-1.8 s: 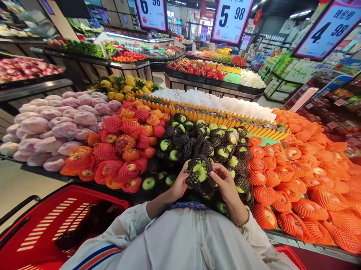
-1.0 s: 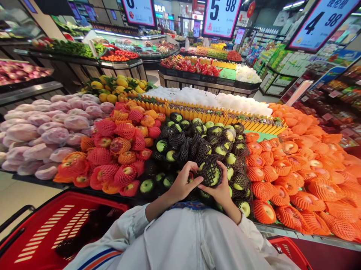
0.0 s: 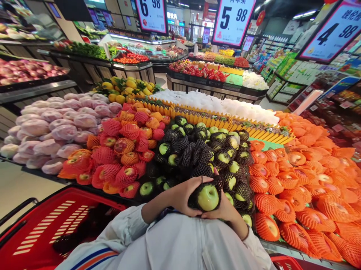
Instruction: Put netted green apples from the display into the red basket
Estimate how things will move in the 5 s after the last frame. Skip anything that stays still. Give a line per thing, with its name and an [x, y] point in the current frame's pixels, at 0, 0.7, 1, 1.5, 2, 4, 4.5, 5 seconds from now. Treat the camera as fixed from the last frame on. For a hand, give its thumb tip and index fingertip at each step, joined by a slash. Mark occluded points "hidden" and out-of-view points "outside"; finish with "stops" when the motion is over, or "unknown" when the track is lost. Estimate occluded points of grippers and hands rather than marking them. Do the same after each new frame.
green apple in black foam net: [206, 197] [183, 119] [180, 122] stops
green apple: [201, 126] [201, 126] [201, 126] [201, 126] [201, 126] hidden [214, 137] [211, 188]
left hand: [201, 213]/[214, 180] [189, 126]/[180, 113] [191, 140]/[190, 127] [195, 133]/[194, 129] [206, 139]/[206, 133] unknown
right hand: [201, 216]/[208, 178] [225, 188]/[222, 164] [216, 182]/[221, 169] [215, 181]/[210, 178] [215, 180]/[211, 189] unknown

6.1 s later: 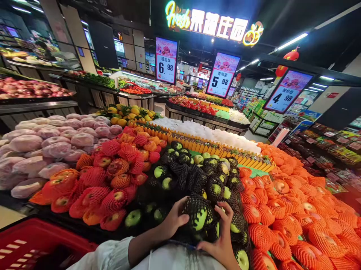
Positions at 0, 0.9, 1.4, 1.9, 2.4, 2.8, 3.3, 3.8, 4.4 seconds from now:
green apple: [197, 214] [204, 217] [206, 219] [206, 202] [198, 147] [193, 152] hidden hidden [193, 153]
black foam net sleeve: [197, 211] [207, 220] [209, 221] [209, 204] [199, 147] [193, 151] hidden hidden [193, 153]
green apple: [198, 159] [198, 159] [198, 159] [198, 159] [198, 159] [198, 159] [198, 159] [200, 157] [164, 168]
left hand: [187, 217]/[192, 199] [203, 235]/[203, 209] [196, 253]/[217, 206] [200, 216]/[215, 196] [196, 153]/[200, 143] [192, 159]/[195, 149] [193, 162]/[199, 153] [196, 162]/[203, 156] [157, 159]/[172, 165]
right hand: [198, 247]/[214, 207] [197, 236]/[203, 206] [209, 229]/[199, 217] [219, 214]/[206, 202] [244, 214]/[223, 194] [241, 213]/[222, 196] [237, 210]/[220, 195] [236, 212]/[221, 195] [207, 188]/[210, 179]

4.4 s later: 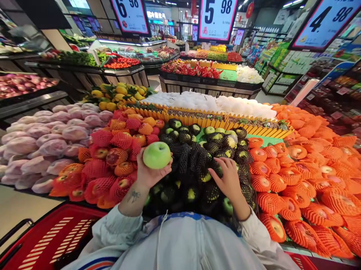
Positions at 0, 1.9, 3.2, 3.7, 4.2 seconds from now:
green apple: [157, 155] [190, 184] [188, 182] [193, 192] hidden
black foam net sleeve: [217, 168] [183, 231] [204, 226] [209, 215] [213, 221]
left hand: [144, 148]/[166, 150] [180, 179]/[200, 186] [180, 179]/[201, 182] [182, 184]/[202, 191] unknown
right hand: [210, 168]/[213, 159] [188, 225]/[187, 220] [195, 204]/[201, 200] [202, 191]/[208, 192] [204, 192]/[212, 192]

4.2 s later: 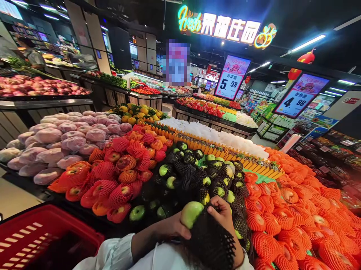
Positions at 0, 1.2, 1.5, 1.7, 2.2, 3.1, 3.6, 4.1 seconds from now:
green apple: hidden [191, 218] [204, 202] [207, 203] [198, 217] [206, 220] [207, 228] [200, 159]
black foam net sleeve: [211, 238] [198, 234] [204, 218] [206, 216] [197, 220] [205, 218] [206, 227] [200, 159]
right hand: [206, 206]/[211, 211] [197, 239]/[193, 208] [200, 214]/[208, 194] [204, 211]/[211, 195] [196, 236]/[207, 196] unknown

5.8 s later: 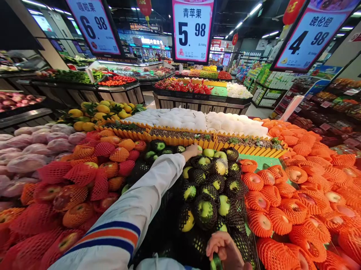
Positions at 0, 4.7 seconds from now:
green apple: [197, 150] outside
right hand: [251, 265]/[212, 240] [174, 268]/[175, 260]

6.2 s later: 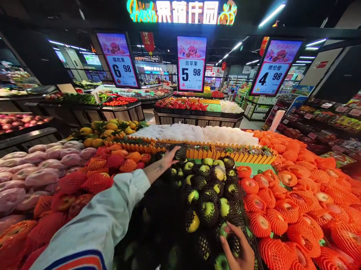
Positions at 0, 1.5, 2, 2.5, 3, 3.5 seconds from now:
green apple: [208, 161] [208, 161] [181, 149] [156, 220] outside outside
black foam net sleeve: hidden hidden hidden hidden [182, 255] outside
left hand: [182, 146]/[179, 149] [209, 161]/[213, 162] [187, 151]/[181, 146] [165, 217]/[162, 205] [108, 260]/[151, 251] [137, 248]/[167, 234]

